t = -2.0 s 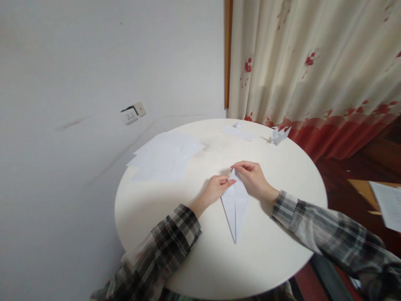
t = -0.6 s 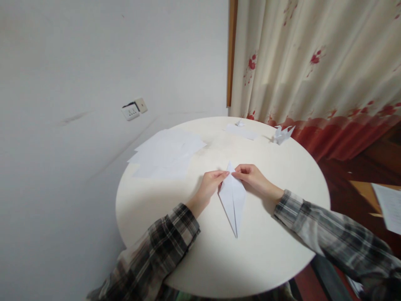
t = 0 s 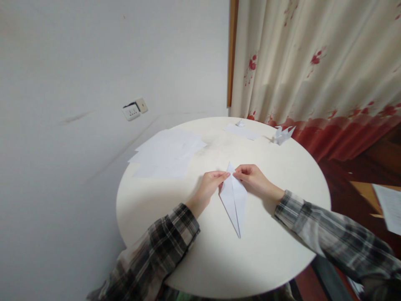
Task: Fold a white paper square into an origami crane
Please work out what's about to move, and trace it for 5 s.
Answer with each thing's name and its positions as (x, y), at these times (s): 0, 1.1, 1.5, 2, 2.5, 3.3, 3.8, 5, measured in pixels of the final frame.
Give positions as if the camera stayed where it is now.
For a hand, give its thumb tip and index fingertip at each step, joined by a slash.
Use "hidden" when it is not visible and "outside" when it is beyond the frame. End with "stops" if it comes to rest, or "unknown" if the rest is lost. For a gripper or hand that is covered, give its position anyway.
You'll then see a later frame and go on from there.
folded white origami paper: (234, 198) (233, 199) (232, 199) (233, 201) (234, 203) (232, 205) stops

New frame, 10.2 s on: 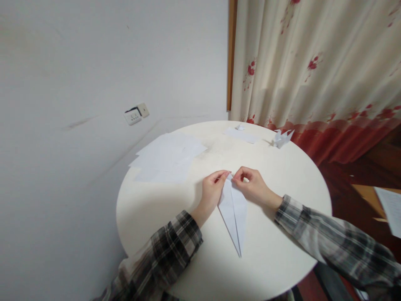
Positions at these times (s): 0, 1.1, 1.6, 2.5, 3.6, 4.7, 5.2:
folded white origami paper: (233, 210) (236, 211) (236, 213) (236, 211) (234, 208) (231, 198) (229, 196)
left hand: (228, 174)/(230, 174) (227, 171)/(231, 173) (227, 172)/(228, 175) (228, 175)/(230, 175) (233, 178)/(230, 175) (223, 204)/(231, 197) (229, 222)/(235, 200)
right hand: (234, 180)/(236, 183) (232, 181)/(236, 183) (232, 182)/(236, 184) (233, 181)/(237, 183) (234, 178)/(237, 179) (243, 186)/(242, 185) (242, 206)/(232, 200)

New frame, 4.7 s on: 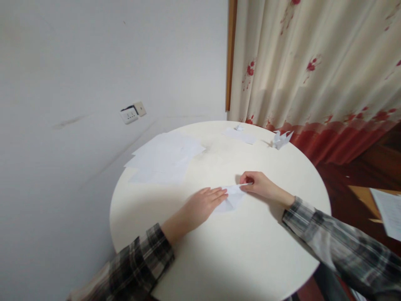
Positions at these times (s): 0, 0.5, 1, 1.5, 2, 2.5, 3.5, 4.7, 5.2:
left hand: (221, 206)/(230, 198) (227, 224)/(234, 202) (227, 225)/(234, 204) (228, 227)/(237, 206) (228, 227)/(237, 210) (225, 216)/(233, 206) (232, 231)/(235, 206) (222, 188)/(224, 190) (223, 190)/(226, 192)
right hand: (241, 187)/(241, 186) (241, 207)/(231, 202) (243, 209)/(232, 203) (245, 207)/(234, 205) (245, 206)/(234, 204) (245, 207)/(234, 207) (237, 200)/(231, 199) (228, 190)/(231, 191) (228, 191)/(231, 193)

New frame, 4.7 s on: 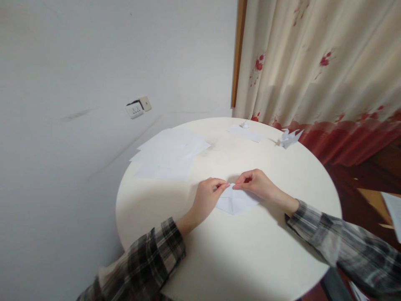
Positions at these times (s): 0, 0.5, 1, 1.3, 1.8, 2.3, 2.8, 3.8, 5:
left hand: (227, 185)/(229, 187) (228, 187)/(231, 190) (229, 189)/(230, 193) (232, 201)/(237, 197) (236, 228)/(243, 210) (232, 224)/(240, 205) (229, 225)/(237, 209) unknown
right hand: (233, 188)/(236, 189) (233, 188)/(236, 191) (233, 190)/(235, 195) (234, 191)/(234, 190) (235, 193)/(232, 187) (245, 213)/(232, 204) (246, 217)/(233, 205) (249, 216)/(237, 204) (248, 218)/(235, 200)

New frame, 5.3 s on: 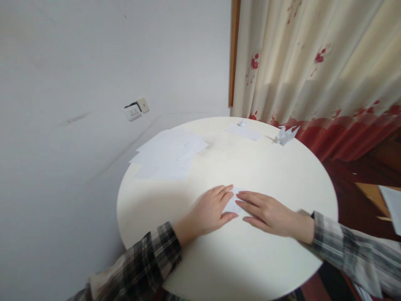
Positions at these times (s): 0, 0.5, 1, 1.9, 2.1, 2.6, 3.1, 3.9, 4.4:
folded white origami paper: (233, 203) (241, 204) (246, 205) (244, 210) (245, 209) (246, 207) (245, 207) (245, 214) (245, 217)
left hand: (238, 217)/(236, 195) (242, 229)/(242, 200) (242, 231)/(244, 203) (235, 225)/(240, 198) (233, 228)/(239, 203) (232, 224)/(238, 206) (234, 225)/(240, 203) (234, 207)/(239, 193) (233, 197)/(236, 186)
right hand: (247, 221)/(235, 204) (253, 205)/(243, 195) (254, 205)/(242, 193) (255, 221)/(242, 203) (254, 218)/(243, 203) (254, 215)/(244, 202) (253, 214)/(243, 203) (254, 222)/(241, 206) (254, 225)/(241, 211)

